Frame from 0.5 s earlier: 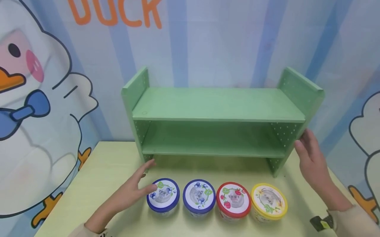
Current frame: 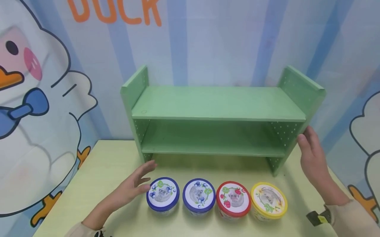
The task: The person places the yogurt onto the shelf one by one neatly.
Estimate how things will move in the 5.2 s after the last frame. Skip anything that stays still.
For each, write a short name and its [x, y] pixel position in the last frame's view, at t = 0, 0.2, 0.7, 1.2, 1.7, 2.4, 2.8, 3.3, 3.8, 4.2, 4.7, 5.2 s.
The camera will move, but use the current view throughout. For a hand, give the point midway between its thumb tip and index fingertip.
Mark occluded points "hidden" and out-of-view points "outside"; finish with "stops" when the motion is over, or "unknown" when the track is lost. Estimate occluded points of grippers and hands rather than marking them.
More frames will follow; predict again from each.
left hand: [156, 168] [156, 170] [158, 172] [157, 174] [159, 177] [158, 181] [160, 184] [160, 187] stops
right hand: [293, 128] [293, 125] [291, 123] [294, 116] [296, 111] [291, 112] stops

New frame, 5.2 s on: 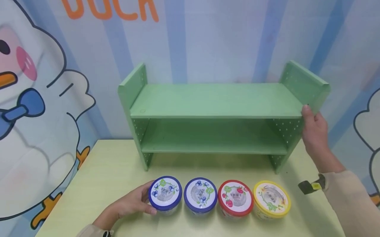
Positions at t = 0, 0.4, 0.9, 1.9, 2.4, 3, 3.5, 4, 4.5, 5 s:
blueberry yogurt cup with blue lid: [166, 196] [166, 196] [166, 196] [164, 192] [164, 191] [163, 188] [163, 181] [162, 179] [165, 176] [164, 174]
left hand: [162, 188] [163, 190] [164, 191] [163, 185] [162, 185] [161, 181] [161, 177] [161, 174] [163, 171] [163, 168]

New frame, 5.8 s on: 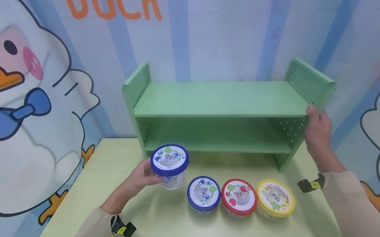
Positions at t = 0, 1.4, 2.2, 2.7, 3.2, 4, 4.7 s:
blueberry yogurt cup with blue lid: [170, 167] [176, 156] [178, 147] [174, 139] [174, 134] [172, 126] [169, 118]
left hand: [169, 162] [173, 152] [174, 142] [170, 136] [170, 130] [168, 124] [165, 117]

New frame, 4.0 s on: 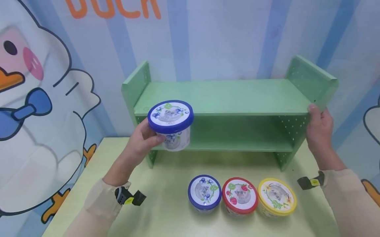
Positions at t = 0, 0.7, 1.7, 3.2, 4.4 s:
blueberry yogurt cup with blue lid: [172, 125] [168, 117] [169, 106] [171, 95] [175, 91]
left hand: [168, 123] [164, 116] [165, 105] [169, 95] [173, 91]

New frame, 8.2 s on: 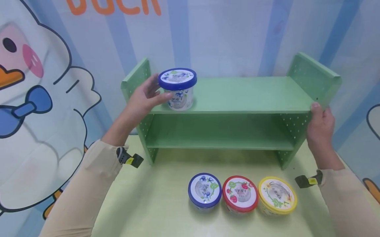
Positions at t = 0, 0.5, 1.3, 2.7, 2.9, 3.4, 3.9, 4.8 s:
left hand: [167, 86] [164, 91] [161, 98] [158, 109] [159, 113] [163, 121] [167, 127] [178, 144]

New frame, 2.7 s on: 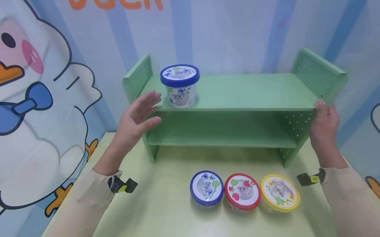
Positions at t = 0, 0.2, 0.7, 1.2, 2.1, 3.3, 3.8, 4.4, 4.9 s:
left hand: [160, 107] [161, 111] [165, 119] [169, 124] [180, 141] [187, 157] [189, 163] [193, 168] [196, 177]

